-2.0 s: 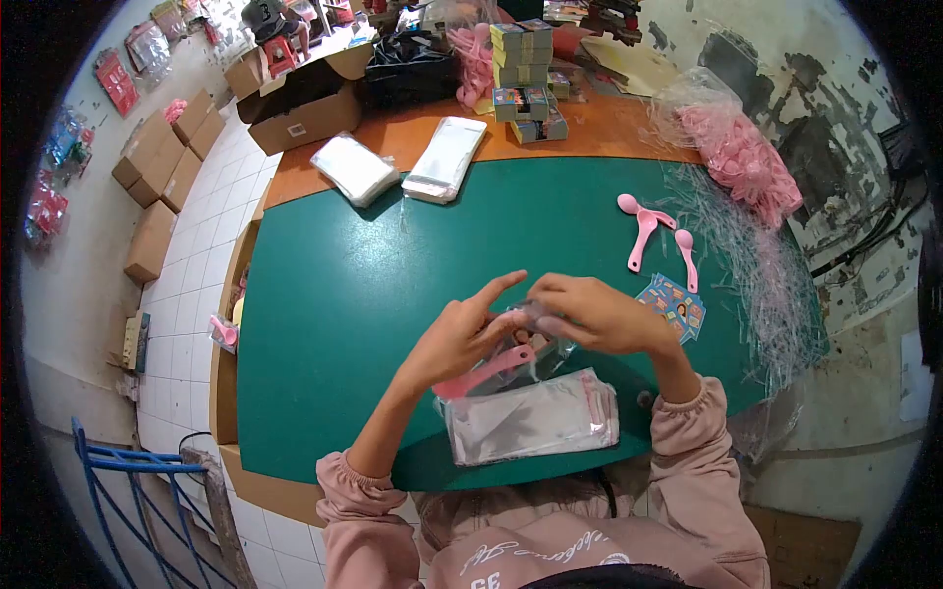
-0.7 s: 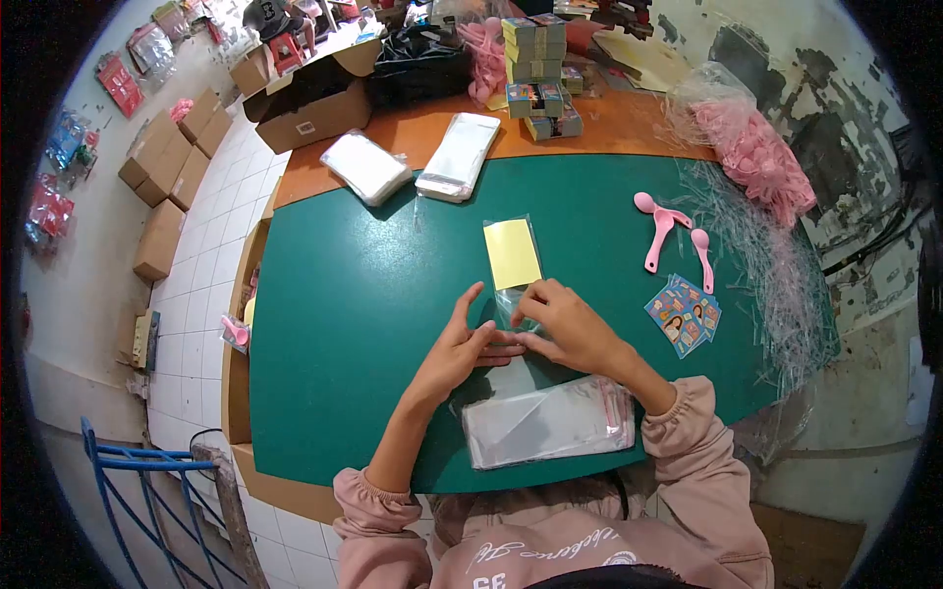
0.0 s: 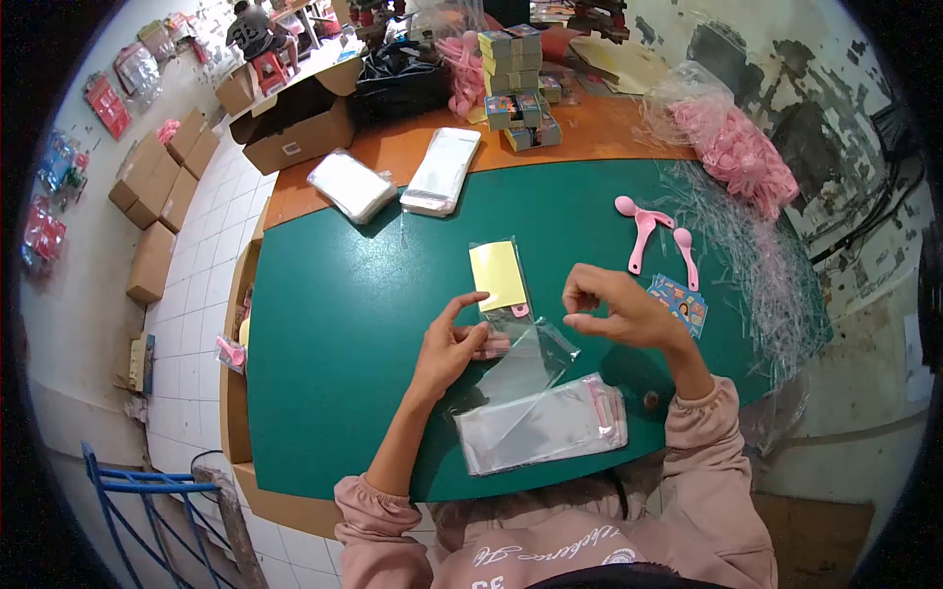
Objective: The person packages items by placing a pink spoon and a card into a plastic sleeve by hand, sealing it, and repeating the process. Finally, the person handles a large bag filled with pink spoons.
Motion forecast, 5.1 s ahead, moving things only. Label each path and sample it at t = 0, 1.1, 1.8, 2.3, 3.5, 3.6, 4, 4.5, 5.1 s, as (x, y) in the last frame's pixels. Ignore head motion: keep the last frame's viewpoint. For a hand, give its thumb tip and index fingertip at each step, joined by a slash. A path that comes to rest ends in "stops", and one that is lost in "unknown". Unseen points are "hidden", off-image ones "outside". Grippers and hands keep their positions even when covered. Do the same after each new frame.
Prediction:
clear plastic sleeve: (523, 371) (523, 371) (523, 371) (523, 371) (523, 371) (523, 371) (520, 360) (499, 346) (513, 352)
pink plastic spoon: (641, 240) (641, 240) (641, 240) (641, 240) (619, 231) (588, 231) (537, 296) (562, 319) (547, 294)
left hand: (481, 323)/(478, 294) (495, 343)/(504, 334) (489, 335)/(482, 308) (494, 329)/(486, 324) (395, 330)/(385, 312) (501, 352)/(487, 322) (508, 345)/(511, 318) (490, 319)/(487, 316) (499, 323)/(502, 308)
right hand: (564, 338)/(566, 325) (730, 220)/(733, 213) (536, 321)/(538, 312) (533, 306)/(542, 302) (623, 255)/(635, 241) (599, 253)/(606, 243) (570, 288)/(554, 281) (563, 279)/(566, 278) (572, 258)/(593, 257)

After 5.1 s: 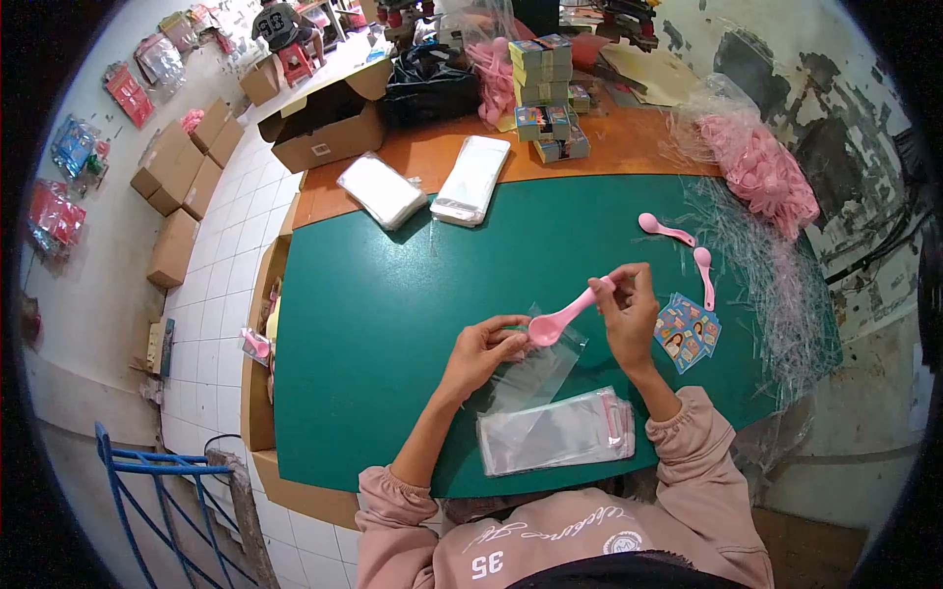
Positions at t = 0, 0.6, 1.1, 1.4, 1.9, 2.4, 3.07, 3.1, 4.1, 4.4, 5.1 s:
clear plastic sleeve: (533, 364) (535, 368) (536, 371) (536, 373) (536, 367) (536, 371) (529, 364) (531, 364) (535, 358) (523, 383) (535, 374)
pink plastic spoon: (569, 312) (571, 315) (575, 308) (573, 312) (572, 310) (574, 314) (540, 348) (541, 348) (520, 376) (524, 379) (530, 385)
picture card with yellow back: hidden hidden hidden hidden hidden hidden (676, 342) (676, 342) (647, 322) (601, 341) (587, 365)
left hand: (522, 335)/(526, 320) (527, 334)/(531, 320) (530, 344)/(531, 332) (531, 346)/(531, 336) (528, 337)/(526, 337) (529, 335)/(532, 336) (530, 334)/(541, 331) (530, 336)/(541, 336) (530, 323)/(547, 325) (541, 334)/(548, 335) (555, 347)/(560, 349)
right hand: (595, 280)/(614, 278) (594, 280)/(614, 280) (603, 274)/(625, 277) (601, 275)/(623, 279) (598, 277)/(620, 279) (598, 279)/(620, 281) (566, 310)/(575, 307) (567, 309)/(576, 306) (677, 320)/(677, 306) (627, 323)/(617, 306) (621, 354)/(606, 336)

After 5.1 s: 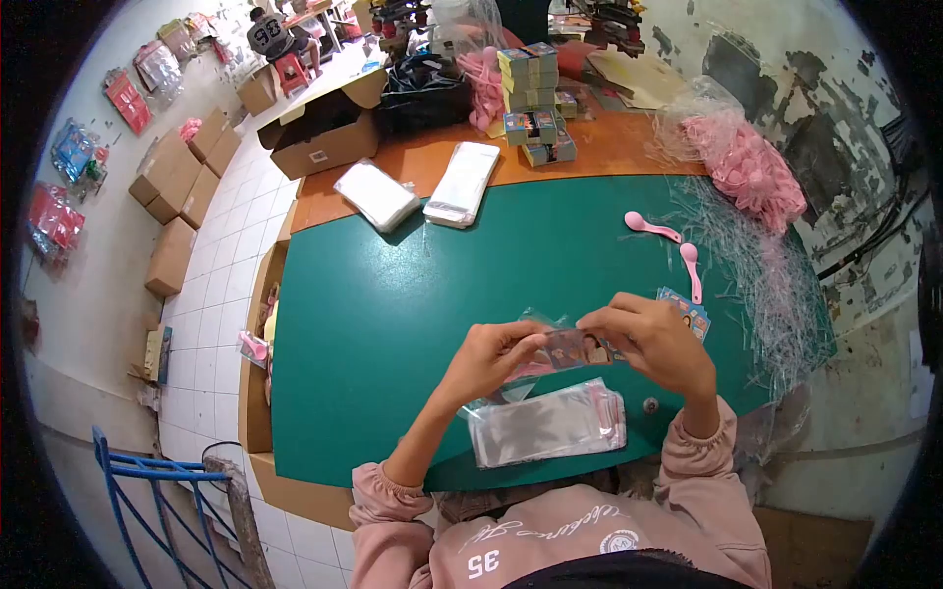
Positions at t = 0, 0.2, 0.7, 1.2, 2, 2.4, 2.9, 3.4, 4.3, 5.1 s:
clear plastic sleeve: (523, 361) (531, 365) (532, 340) (528, 332) (506, 306) (503, 305) (500, 326) (506, 331) (518, 331) (517, 323)
pink plastic spoon: (519, 371) (527, 387) (522, 353) (520, 348) (517, 319) hidden hidden hidden (535, 345) (539, 346)
picture card with yellow back: (572, 349) (568, 363) (538, 333) (520, 327) (508, 286) (506, 286) (502, 311) (505, 319) (513, 316) (515, 316)
left hand: (542, 335)/(548, 339) (551, 352)/(557, 336) (498, 355)/(506, 307) (494, 345)/(491, 295) (472, 363)/(474, 346) (464, 349)/(473, 347) (492, 361)/(513, 378) (491, 363)/(510, 385) (499, 365)/(528, 374) (511, 373)/(505, 369)
right hand: (606, 339)/(590, 322) (582, 355)/(569, 339) (565, 329)/(575, 322) (555, 325)/(561, 325) (514, 384)/(515, 366) (506, 360)/(508, 350) (507, 381)/(506, 364) (505, 395)/(510, 384) (645, 314)/(647, 272) (547, 355)/(549, 354)

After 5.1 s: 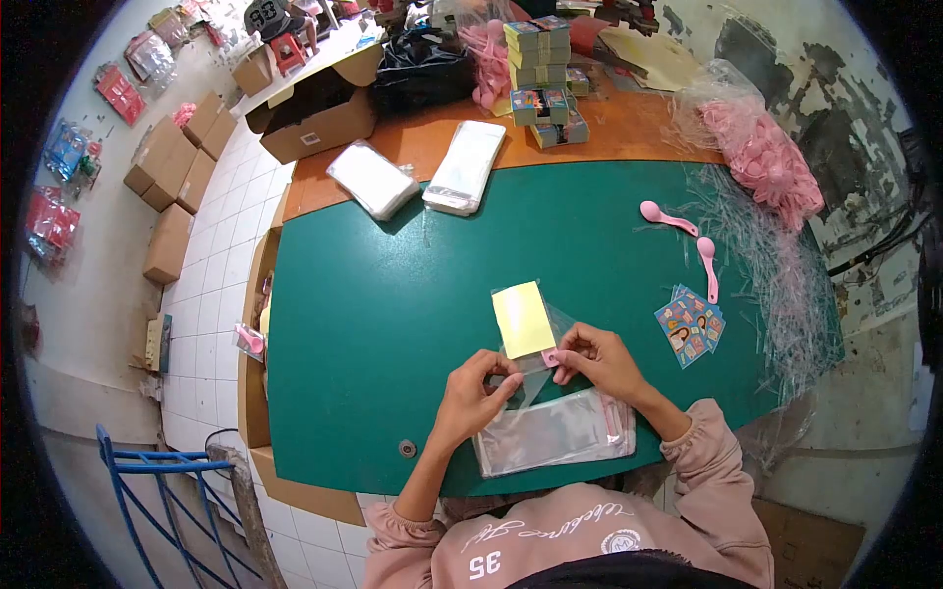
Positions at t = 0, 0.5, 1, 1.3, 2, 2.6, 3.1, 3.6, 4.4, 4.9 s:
clear plastic sleeve: (525, 328) (527, 325) (322, 307) (281, 314) stops
pink plastic spoon: (548, 352) (548, 352) (344, 317) (298, 305) stops
picture card with yellow back: (523, 320) (524, 317) (316, 302) (275, 312) stops
clear plastic sleeve: (533, 368) (533, 368) (533, 368) (533, 368) (547, 368) (538, 361) (526, 367) (521, 385) (562, 442) (551, 420)
pink plastic spoon: (667, 218) (667, 218) (667, 218) (664, 217) (666, 219) (667, 219) (646, 222) (564, 321) (508, 399) (508, 387)
picture card with yellow back: hidden hidden (683, 331) (683, 331) (683, 331) (683, 331) (683, 331) (683, 331) (683, 331) (663, 320)
left hand: (517, 378)/(511, 373) (516, 368)/(511, 354) (327, 336)/(314, 307) (403, 332)/(383, 304) (521, 342)/(521, 334) (522, 335)/(519, 332) (525, 333)/(526, 326) (529, 339)/(531, 321) (526, 344)/(554, 348) (524, 347)/(543, 348)
right hand: (556, 359)/(558, 358) (556, 352)/(560, 341) (680, 244)/(679, 231) (689, 235)/(686, 223) (731, 227)/(721, 214) (692, 234)/(689, 224) (685, 221)/(685, 213) (602, 302)/(600, 297) (622, 374)/(615, 338) (688, 331)/(693, 312)

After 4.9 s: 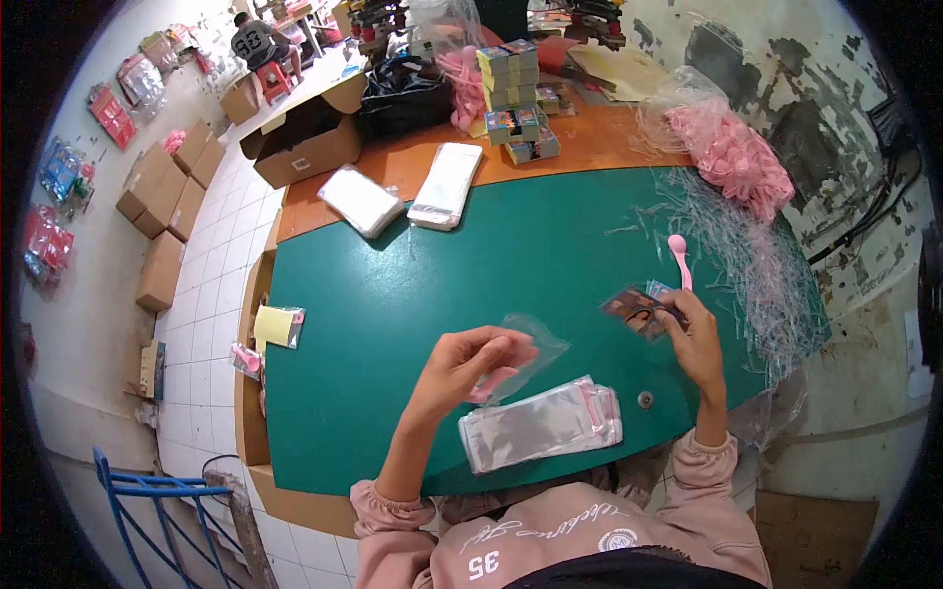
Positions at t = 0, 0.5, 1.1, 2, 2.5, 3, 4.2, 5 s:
clear plastic sleeve: (516, 358) (534, 376) (529, 367) (529, 375) (501, 344) (500, 342) (504, 362) (508, 365)
pink plastic spoon: (494, 380) (524, 387) (517, 376) (522, 384) (519, 352) (519, 351) (524, 371) (531, 383)
picture card with yellow back: (637, 311) (574, 367) (549, 357) (516, 367) (494, 322) (495, 322) (494, 346) (502, 357)
left hand: (505, 338)/(523, 340) (539, 358)/(547, 352) (495, 388)/(492, 325) (488, 387)/(482, 335) (481, 404)/(469, 370) (472, 405)/(463, 374) (487, 400)/(486, 376) (501, 415)/(501, 405)
right hand: (661, 318)/(665, 300) (589, 355)/(574, 337) (565, 354)/(578, 347) (557, 362)/(569, 357) (523, 415)/(515, 395) (500, 406)/(500, 395) (603, 378)/(602, 366) (544, 402)/(541, 390)

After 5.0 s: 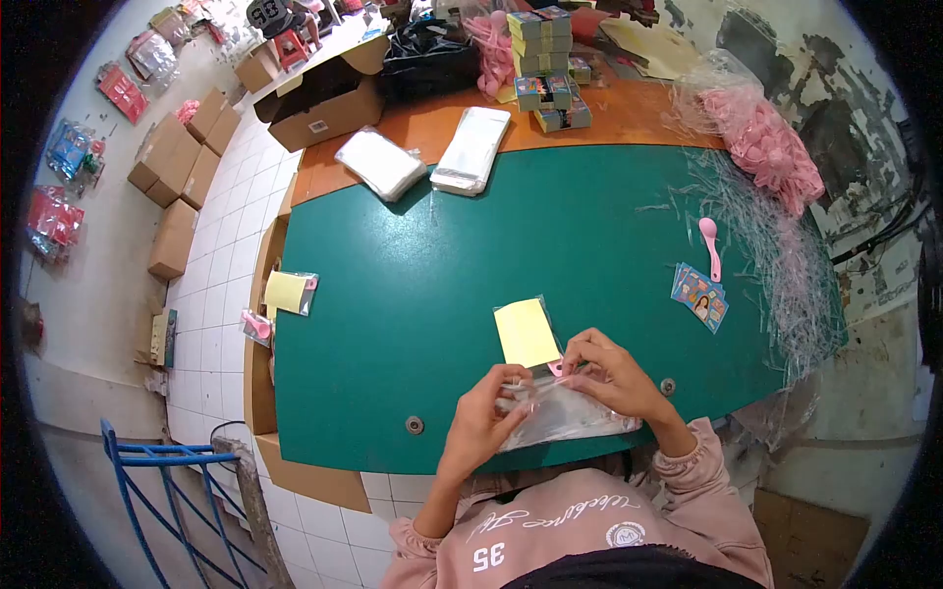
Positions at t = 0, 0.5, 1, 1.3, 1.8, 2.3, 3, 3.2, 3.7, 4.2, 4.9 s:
clear plastic sleeve: (530, 342) (528, 335) (524, 336) (522, 342) (226, 371) hidden hidden hidden hidden hidden hidden
picture card with yellow back: (526, 333) (525, 332) (523, 334) (521, 339) (222, 369) hidden hidden hidden hidden hidden hidden
pink plastic spoon: (713, 247) (713, 247) (713, 247) (713, 247) (713, 244) (709, 221) (626, 334) (620, 337) (577, 381) (546, 392) (534, 392)
clear plastic sleeve: hidden hidden hidden hidden (531, 407) (531, 407) (548, 375) (547, 379) (556, 388) (555, 379) (545, 373)
picture card with yellow back: (701, 300) (701, 300) (701, 300) (701, 300) (701, 300) (701, 300) (701, 300) (701, 300) (701, 300) (703, 297) (631, 344)
left hand: (521, 395)/(522, 384) (523, 378)/(510, 371) (515, 367)/(486, 346) (501, 358)/(477, 329) (221, 375)/(217, 369) (428, 353)/(428, 333) (555, 361)/(541, 344) (557, 361)/(544, 337) (572, 367)/(582, 368) (539, 357)/(566, 358) (553, 346)/(569, 349)
right hand: (567, 384)/(565, 371) (558, 363)/(569, 357) (555, 369)/(554, 334) (553, 376)/(551, 340) (714, 255)/(724, 245) (733, 239)/(735, 237) (665, 318)/(677, 302) (664, 320)/(677, 305) (616, 350)/(618, 335) (710, 315)/(724, 289) (664, 330)/(656, 308)

